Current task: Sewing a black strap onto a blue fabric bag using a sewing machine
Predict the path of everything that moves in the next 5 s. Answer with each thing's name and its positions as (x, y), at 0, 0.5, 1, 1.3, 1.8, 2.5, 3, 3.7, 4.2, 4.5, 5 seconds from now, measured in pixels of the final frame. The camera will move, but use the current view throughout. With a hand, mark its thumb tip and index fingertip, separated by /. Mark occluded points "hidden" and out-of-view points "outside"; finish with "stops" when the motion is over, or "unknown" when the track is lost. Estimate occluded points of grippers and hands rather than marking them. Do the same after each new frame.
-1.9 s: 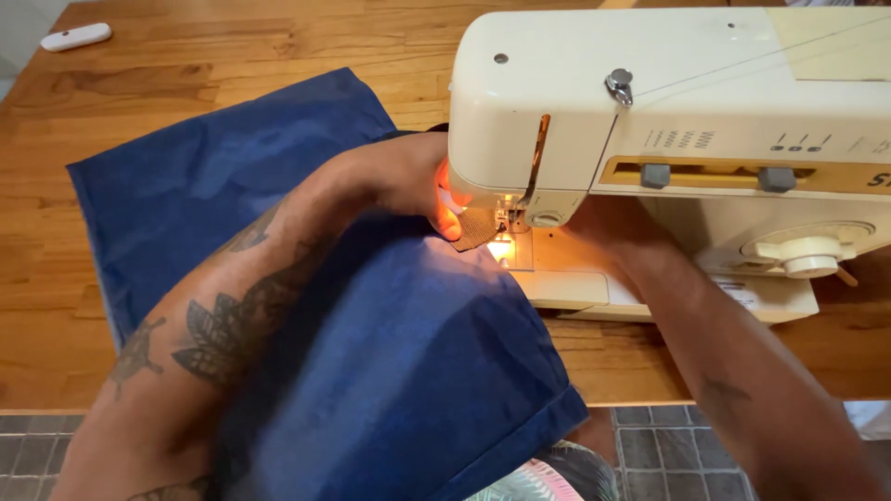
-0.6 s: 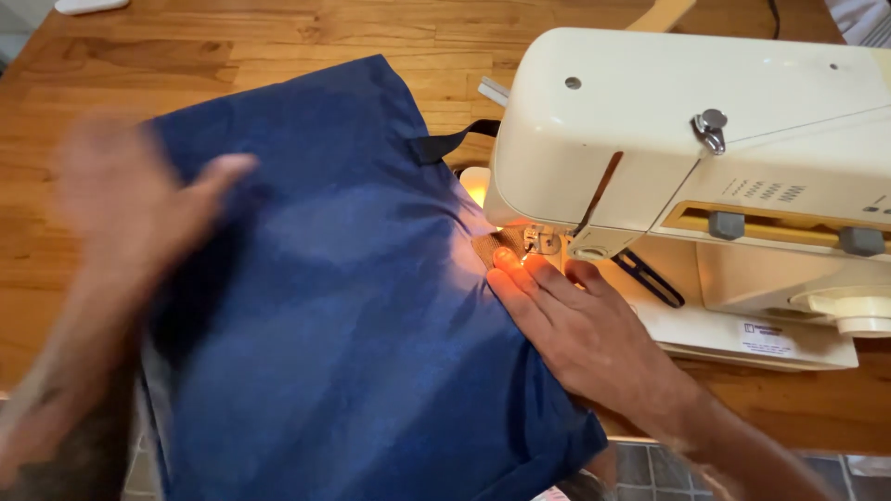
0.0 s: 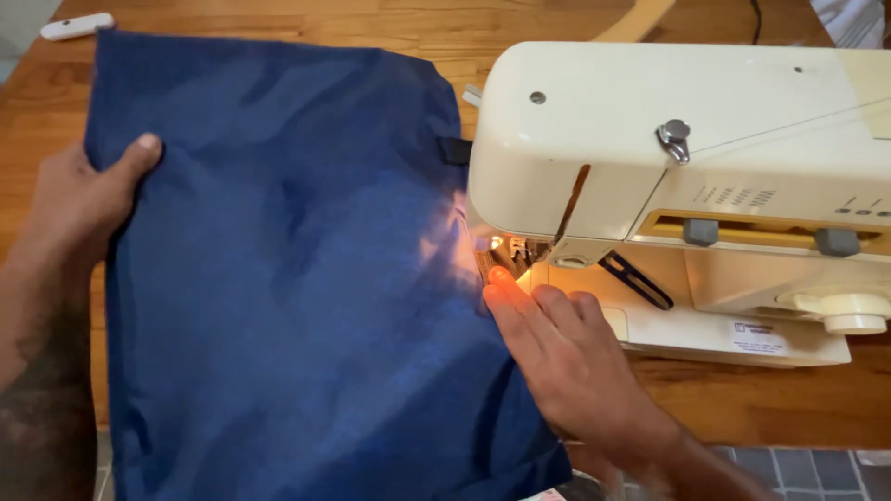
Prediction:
blue fabric bag: (306, 278) (321, 279) (334, 265) (368, 275) (358, 263) (353, 254) (349, 257) (355, 239) stops
black strap: (501, 264) (509, 263) (526, 268) (525, 271) (525, 272) (543, 286) (523, 264) (531, 265) (515, 269) stops
left hand: (157, 141)/(145, 147) (195, 136)/(183, 142) (223, 113)/(194, 118) (376, 214)/(366, 170) (483, 323)/(495, 296) (489, 332)/(519, 308) (482, 310)/(516, 310) (476, 304)/(512, 308) (474, 306)/(511, 307) (478, 304)/(511, 265) (478, 309)/(505, 272)
right hand: (520, 337)/(489, 290) (534, 347)/(496, 297) (556, 348)/(519, 303) (541, 346)/(521, 309) (532, 344)/(516, 302) (572, 308)/(546, 280) (543, 287)/(515, 258) (570, 300)/(538, 258) (581, 303)/(515, 272) (569, 304)/(513, 267) (528, 305)/(515, 272)

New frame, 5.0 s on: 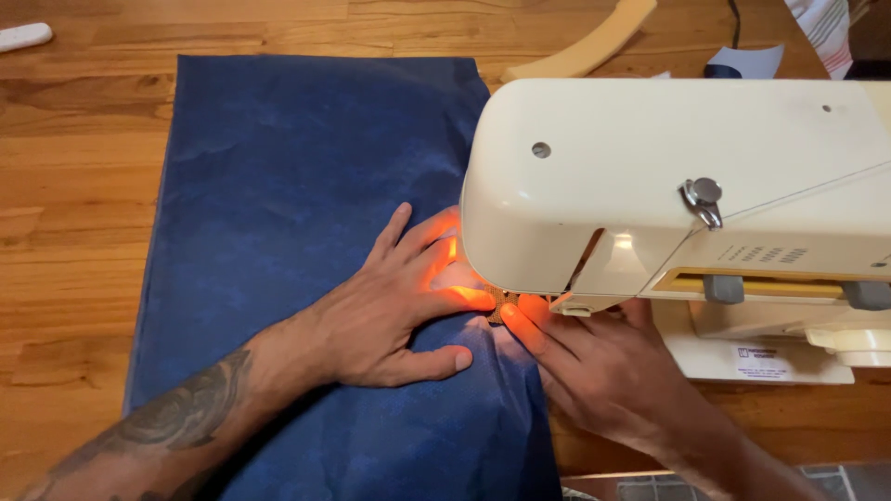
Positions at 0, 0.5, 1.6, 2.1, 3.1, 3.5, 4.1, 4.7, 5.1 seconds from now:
blue fabric bag: (327, 285) (342, 301) (343, 301) (373, 332) (388, 346) (378, 348) (358, 324) (350, 294) (339, 288)
black strap: (507, 306) (506, 307) (514, 303) (529, 311) (546, 298) (557, 311) (536, 309) (517, 305) (514, 307)
left hand: (470, 361)/(495, 312) (407, 313)/(405, 231) (174, 238)/(152, 286) (495, 377)/(503, 323) (521, 371)/(524, 325) (522, 371)/(527, 322) (513, 379)/(518, 321) (489, 402)/(513, 323) (489, 388)/(511, 318)
right hand: (523, 349)/(506, 311) (531, 343)/(502, 320) (540, 348)/(504, 304) (543, 353)/(525, 332) (596, 228)/(609, 245) (642, 275)/(665, 244) (559, 392)/(527, 333) (554, 377)/(523, 326) (556, 373)/(524, 320)

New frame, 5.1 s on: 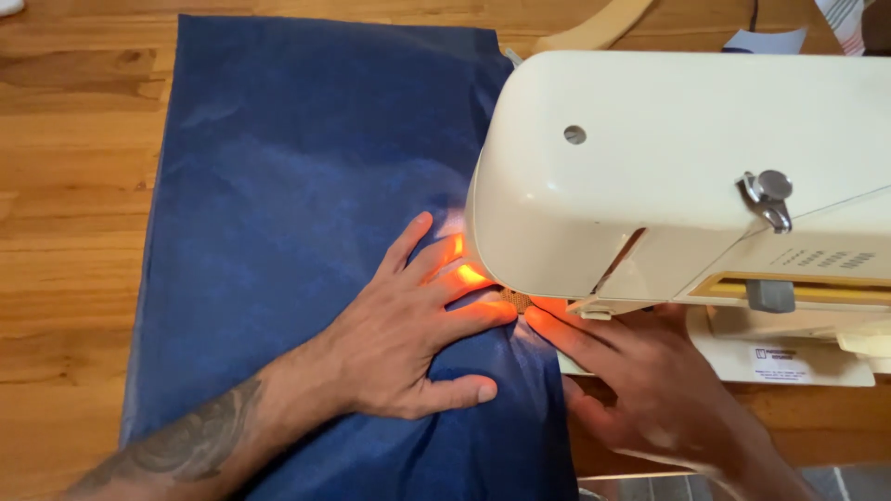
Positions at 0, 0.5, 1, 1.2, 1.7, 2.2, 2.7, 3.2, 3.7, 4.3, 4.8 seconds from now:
blue fabric bag: (334, 278) (344, 283) (340, 279) (320, 294) (332, 295) (329, 293) (329, 283) (327, 284) (345, 287) (337, 295) (332, 299)
black strap: (521, 301) (539, 297) (550, 301) (525, 297) (537, 308) (538, 305) (528, 306) (529, 305) (556, 318) (560, 319) (549, 315)
left hand: (495, 389)/(518, 313) (490, 392)/(509, 318) (494, 388)/(516, 309) (473, 398)/(494, 313) (491, 407)/(509, 324) (497, 409)/(509, 331) (497, 405)/(516, 326) (496, 406)/(510, 325) (507, 408)/(529, 328) (505, 412)/(522, 335) (502, 409)/(520, 327)
right hand: (563, 369)/(530, 315) (589, 259)/(560, 240) (471, 219)/(455, 214) (561, 248)/(555, 246) (585, 305)/(590, 317) (595, 323)/(591, 326) (547, 382)/(521, 323) (557, 368)/(525, 337) (653, 408)/(615, 383) (855, 404)/outside (632, 392)/(624, 364)

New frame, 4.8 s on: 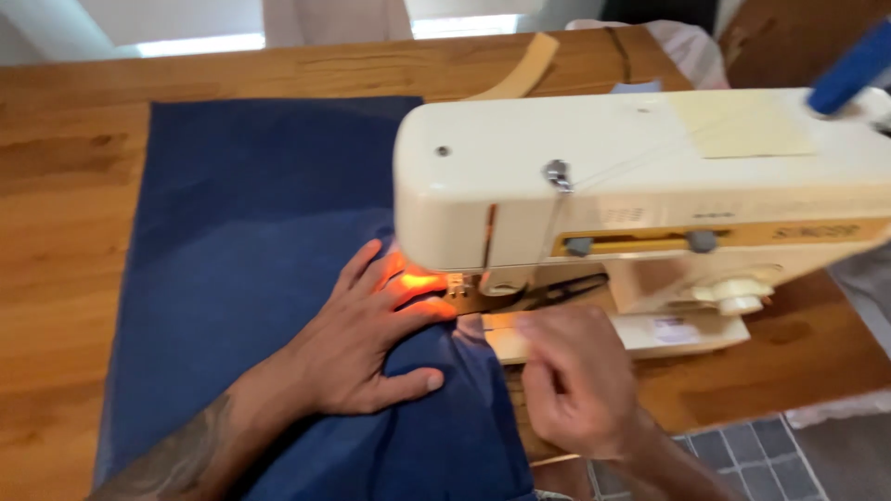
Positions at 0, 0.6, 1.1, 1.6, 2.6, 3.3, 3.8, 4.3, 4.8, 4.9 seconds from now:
black strap: (472, 302) (463, 298) (465, 297) (468, 298) (458, 299) (459, 299) (459, 298) (463, 293) (474, 284) (473, 284)
left hand: (441, 381)/(453, 318) (436, 378)/(450, 315) (437, 376)/(446, 315) (436, 379)/(445, 319) (435, 377)/(445, 313) (434, 371)/(449, 312) (431, 362)/(451, 308) (427, 351)/(450, 300) (428, 339)/(457, 281) (428, 339)/(457, 281)
right hand: (534, 347)/(522, 322) (494, 350)/(461, 325) (506, 358)/(472, 340) (532, 313)/(534, 308) (496, 369)/(466, 314) (489, 352)/(468, 318) (488, 353)/(464, 334) (482, 360)/(461, 324) (489, 362)/(464, 318) (493, 364)/(466, 318)

